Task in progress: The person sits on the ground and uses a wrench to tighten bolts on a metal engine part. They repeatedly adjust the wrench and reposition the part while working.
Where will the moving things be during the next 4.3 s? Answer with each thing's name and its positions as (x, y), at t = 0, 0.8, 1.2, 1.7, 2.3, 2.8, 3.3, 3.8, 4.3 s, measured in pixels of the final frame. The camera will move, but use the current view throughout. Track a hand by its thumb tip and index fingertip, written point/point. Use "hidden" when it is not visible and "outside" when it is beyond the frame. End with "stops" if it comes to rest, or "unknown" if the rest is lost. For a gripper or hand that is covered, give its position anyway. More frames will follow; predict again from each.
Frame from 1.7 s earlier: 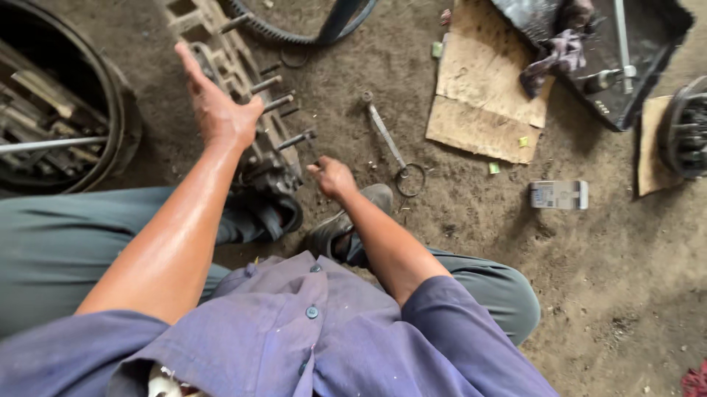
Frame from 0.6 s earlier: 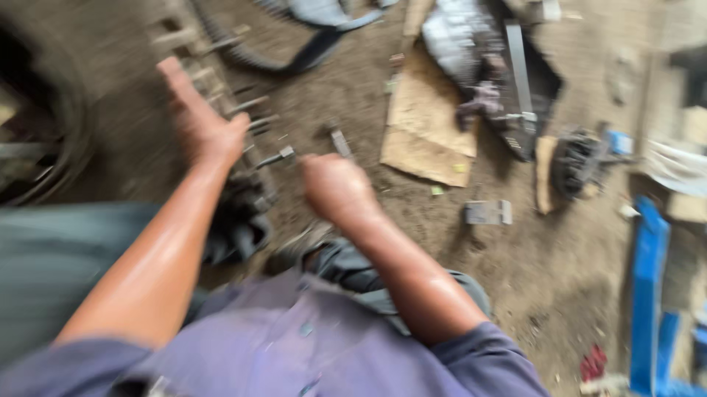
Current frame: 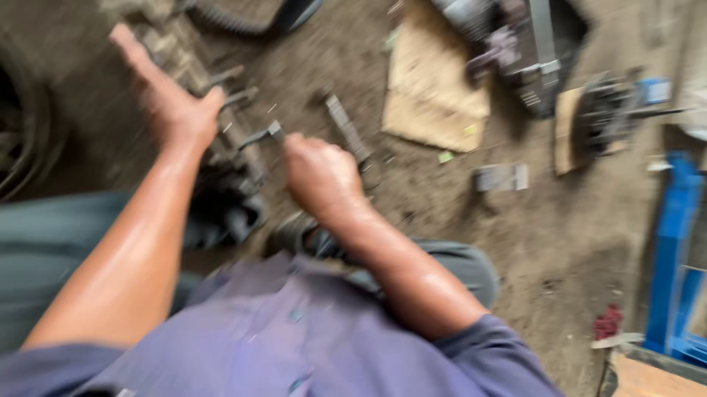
metal engine casing: (193, 88) (188, 80) (190, 83) (175, 66) (189, 76) (192, 75) (195, 83) (190, 92) (185, 69)
open-end wrench: (285, 143) (287, 146) (294, 143) (299, 130) (308, 165) (291, 133) (290, 146) (278, 148) (306, 175)
left hand: (217, 93)/(115, 38) (215, 90)/(108, 32) (219, 85)/(117, 30) (217, 88)/(107, 29) (222, 87)/(115, 26) (224, 84)/(121, 25) (219, 90)/(117, 27) (201, 97)/(100, 36) (216, 85)/(106, 30)
right hand: (299, 162)/(299, 156) (281, 148)/(287, 149) (288, 144)/(287, 145) (307, 126)/(301, 120) (323, 182)/(317, 163) (304, 135)/(311, 144) (296, 167)/(311, 165) (274, 156)/(279, 145) (297, 187)/(313, 187)

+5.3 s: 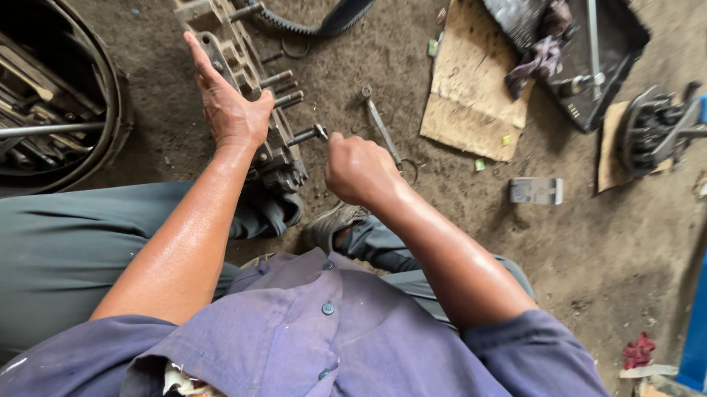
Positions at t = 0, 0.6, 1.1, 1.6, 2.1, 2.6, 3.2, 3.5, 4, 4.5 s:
metal engine casing: (245, 83) (239, 87) (240, 76) (244, 80) (244, 89) (238, 67) (243, 79) stops
open-end wrench: (327, 138) (314, 142) (349, 169) (331, 140) (327, 152) (318, 134) (350, 166) (334, 150) (329, 148) (318, 138)
right hand: (336, 159)/(343, 152) (310, 147)/(317, 134) (351, 188)/(355, 173) (352, 159)/(339, 141) (330, 173)/(337, 160) (314, 133)/(319, 124) (365, 192)/(358, 166) (359, 178)/(343, 148) (335, 173)/(344, 170) (308, 137)/(318, 129)

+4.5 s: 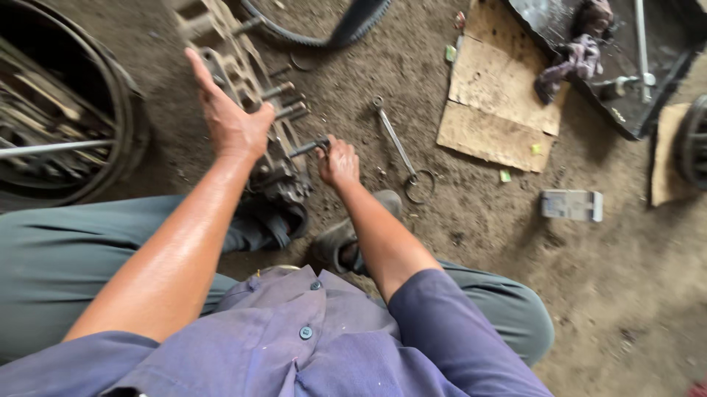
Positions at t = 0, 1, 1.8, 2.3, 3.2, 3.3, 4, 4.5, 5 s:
metal engine casing: (245, 94) (251, 95) (252, 100) (252, 101) (257, 92) (260, 90) (264, 93) (267, 95) (258, 96)
open-end wrench: (327, 149) (356, 137) (346, 155) (349, 151) (311, 77) (283, 32) (343, 106) (327, 93) (341, 179)
left hand: (267, 104)/(181, 52) (277, 100)/(194, 47) (274, 101)/(194, 48) (275, 102)/(192, 49) (277, 105)/(198, 45) (283, 102)/(208, 36) (291, 97)/(215, 37) (290, 100)/(215, 39) (273, 103)/(201, 42)
right hand: (317, 149)/(327, 140) (354, 137)/(348, 128) (347, 139)/(347, 141) (345, 139)/(341, 141) (290, 34)/(304, 14) (276, 36)/(285, 13) (353, 88)/(347, 75) (321, 67)/(315, 52) (344, 205)/(342, 207)

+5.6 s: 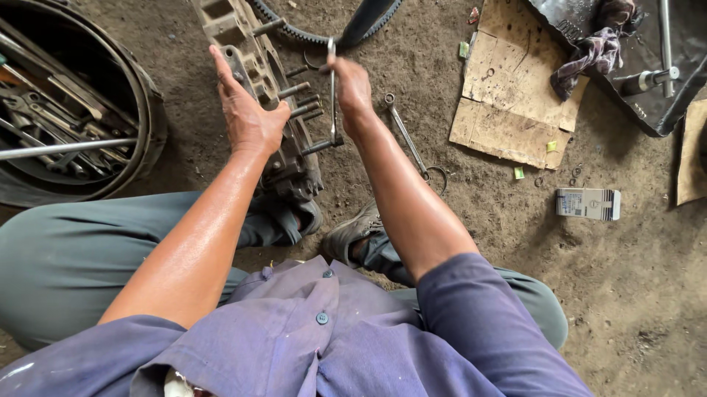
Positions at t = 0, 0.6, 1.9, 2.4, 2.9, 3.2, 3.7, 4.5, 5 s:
metal engine casing: (262, 94) (264, 94) (262, 95) (263, 99) (263, 98) (261, 96) (252, 80) (251, 89) (238, 113)
open-end wrench: (333, 94) (351, 139) (326, 74) stops
threaded stud with nuts: (320, 147) (320, 147) (313, 147) (319, 144) (320, 142) (319, 162) (352, 148) (361, 146) (354, 154)
left hand: (284, 101)/(206, 44) (279, 102)/(203, 48) (280, 102)/(202, 46) (279, 103)/(203, 47) (277, 104)/(202, 48) (278, 102)/(201, 47) (283, 102)/(204, 51) (260, 142)/(236, 100) (230, 153)/(210, 132)
right hand: (327, 55)/(318, 70) (365, 116)/(348, 150) (320, 140)/(320, 138) (316, 150)/(317, 142) (329, 142)/(327, 134) (338, 149)/(335, 145) (371, 150)/(361, 148) (374, 160)/(364, 143) (370, 160)/(354, 147)

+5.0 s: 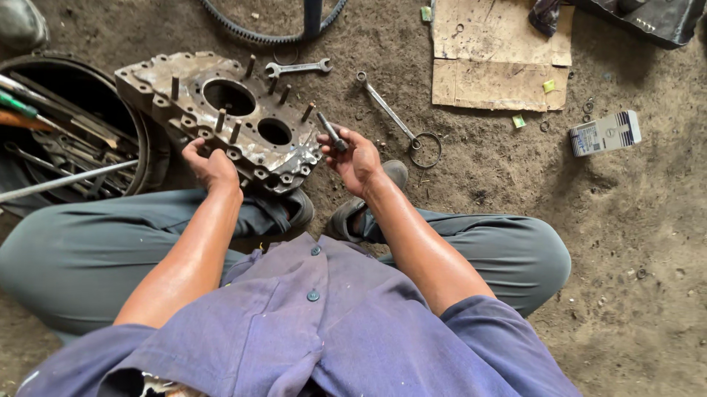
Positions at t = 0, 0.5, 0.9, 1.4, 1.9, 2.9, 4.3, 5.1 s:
open-end wrench: (298, 68) (298, 68) (298, 68) (297, 70) (308, 88) (332, 183) hidden (268, 154)
offset ring wrench: (389, 110) (389, 110) (389, 110) (389, 110) (389, 110) (389, 110) (386, 106) (374, 116)
threaded stud with nuts: (331, 131) (314, 142) (305, 160) (318, 177) (311, 165) (325, 172) (250, 139) (247, 118)
left hand: (219, 151)/(199, 136) (242, 144)/(217, 108) (307, 167)/(303, 156) (319, 183)/(317, 174) (314, 174)/(316, 174) (320, 184)/(333, 164) (254, 149)/(259, 133) (256, 130)/(250, 123)
right hand: (344, 130)/(328, 123) (323, 144)/(315, 139) (339, 119)/(350, 122) (322, 82)/(315, 70) (330, 86)/(328, 79) (332, 195)/(328, 185) (390, 121)/(395, 116) (385, 124)/(386, 125)

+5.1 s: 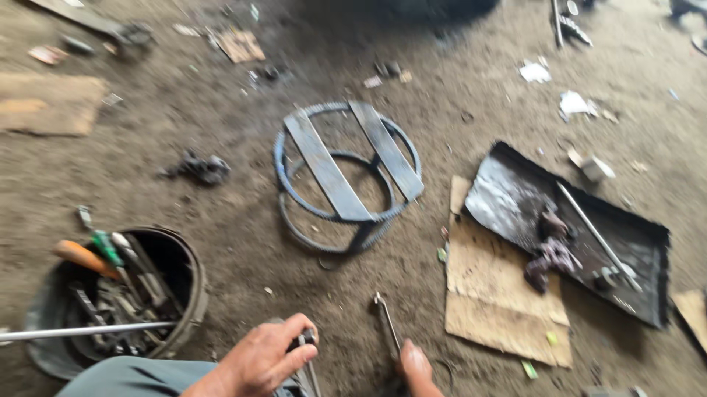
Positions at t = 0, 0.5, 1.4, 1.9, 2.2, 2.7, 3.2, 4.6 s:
open-end wrench: (309, 375) outside outside outside outside outside outside (193, 372)
offset ring wrench: (392, 331) (353, 347) outside outside outside outside outside outside
threaded stud with nuts: (305, 337) (275, 353) (286, 371) (286, 373) (288, 374) (281, 374) hidden hidden
left hand: (310, 352)/(305, 341) (286, 365)/(284, 347) (295, 389)/(279, 364) (299, 391)/(282, 367) (300, 391)/(284, 378) (298, 389)/(281, 380) (246, 392)/outside outside
right hand: (402, 343)/(402, 343) (358, 357)/(354, 354) outside outside outside outside outside outside

